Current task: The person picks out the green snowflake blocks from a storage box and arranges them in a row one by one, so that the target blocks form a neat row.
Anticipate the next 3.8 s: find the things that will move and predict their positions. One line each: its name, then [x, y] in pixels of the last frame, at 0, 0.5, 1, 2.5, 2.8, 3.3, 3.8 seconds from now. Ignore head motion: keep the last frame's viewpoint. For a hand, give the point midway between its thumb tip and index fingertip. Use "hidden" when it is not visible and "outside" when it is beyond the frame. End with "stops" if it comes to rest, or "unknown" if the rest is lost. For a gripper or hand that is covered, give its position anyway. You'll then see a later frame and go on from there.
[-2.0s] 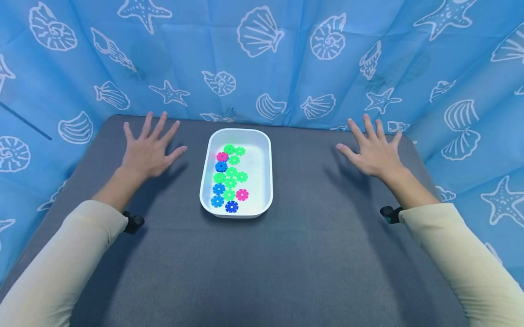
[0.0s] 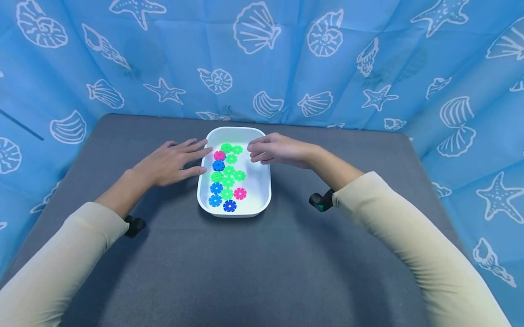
green snowflake block: [217, 177] [217, 177] [217, 177] [210, 176] [209, 178] [212, 175] [232, 176]
right hand: [254, 147] [236, 156] [223, 166] [214, 170] [214, 169] [216, 174] [237, 173]

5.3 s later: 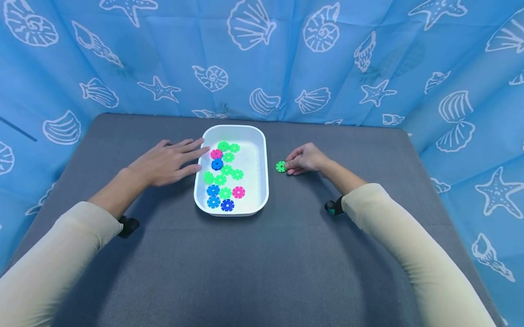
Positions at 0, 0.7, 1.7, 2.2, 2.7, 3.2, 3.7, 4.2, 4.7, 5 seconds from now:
green snowflake block: [209, 178] [209, 178] [209, 178] [209, 178] [207, 177] [205, 178] [205, 178] [209, 176] [218, 176] [239, 174]
right hand: [291, 165] [290, 163] [236, 153] [219, 171] [213, 175] [208, 175] [208, 175] [214, 172] [225, 173] [246, 171]

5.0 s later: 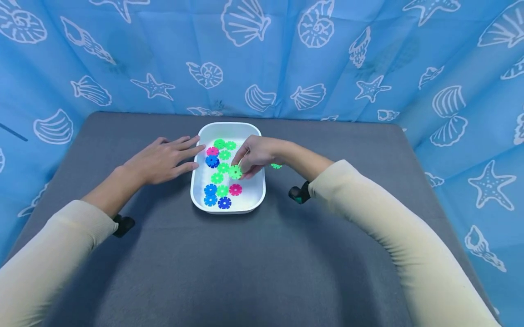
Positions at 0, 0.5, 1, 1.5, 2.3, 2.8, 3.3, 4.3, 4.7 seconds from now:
green snowflake block: [235, 172] [274, 162] [291, 163] stops
right hand: [243, 169] [282, 160] [301, 161] [300, 161] [300, 155] [278, 135] [241, 152] [219, 172] [217, 173]

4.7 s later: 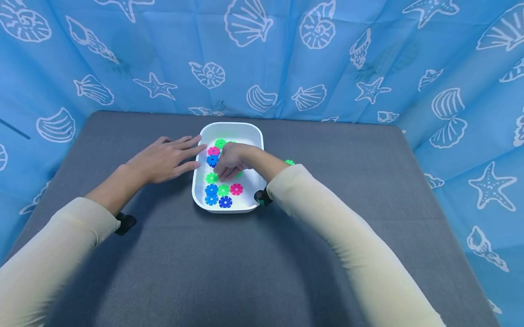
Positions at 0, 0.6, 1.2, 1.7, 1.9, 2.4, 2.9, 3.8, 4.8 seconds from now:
green snowflake block: [212, 178] [207, 182] [203, 185] [205, 186] [206, 186] [211, 179] [235, 166] [294, 161] [302, 165]
right hand: [219, 172] [212, 177] [205, 179] [210, 180] [212, 180] [218, 174] [241, 163] [304, 159] [313, 164]

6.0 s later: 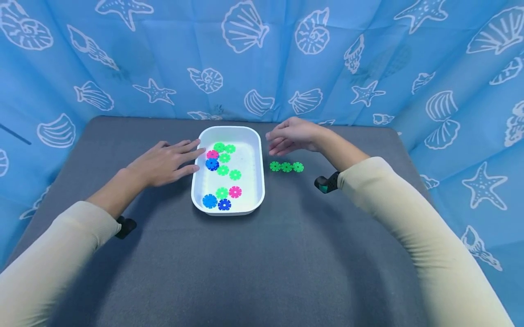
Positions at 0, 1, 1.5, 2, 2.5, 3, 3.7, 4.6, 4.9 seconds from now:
green snowflake block: [222, 193] [222, 193] [222, 193] [216, 188] [210, 189] [205, 191] [201, 193] [214, 185] [235, 177]
right hand: [272, 140] [229, 175] [224, 182] [222, 177] [217, 179] [209, 184] [203, 188] [221, 181] [240, 174]

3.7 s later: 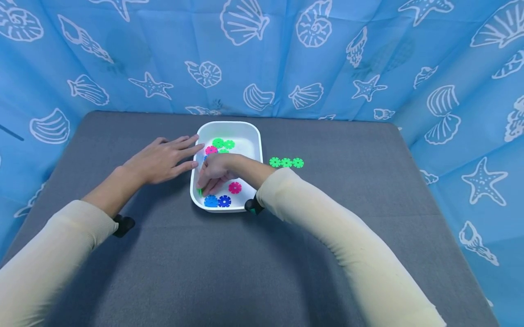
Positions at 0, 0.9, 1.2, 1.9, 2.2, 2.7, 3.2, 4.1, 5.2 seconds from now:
green snowflake block: [201, 191] [214, 182] [234, 174] [291, 152] [308, 156] [314, 162] [310, 164] [310, 164] hidden
right hand: [203, 185] [221, 178] [240, 171] [300, 150] [318, 153] [322, 160] [321, 163] [297, 135] [238, 153]

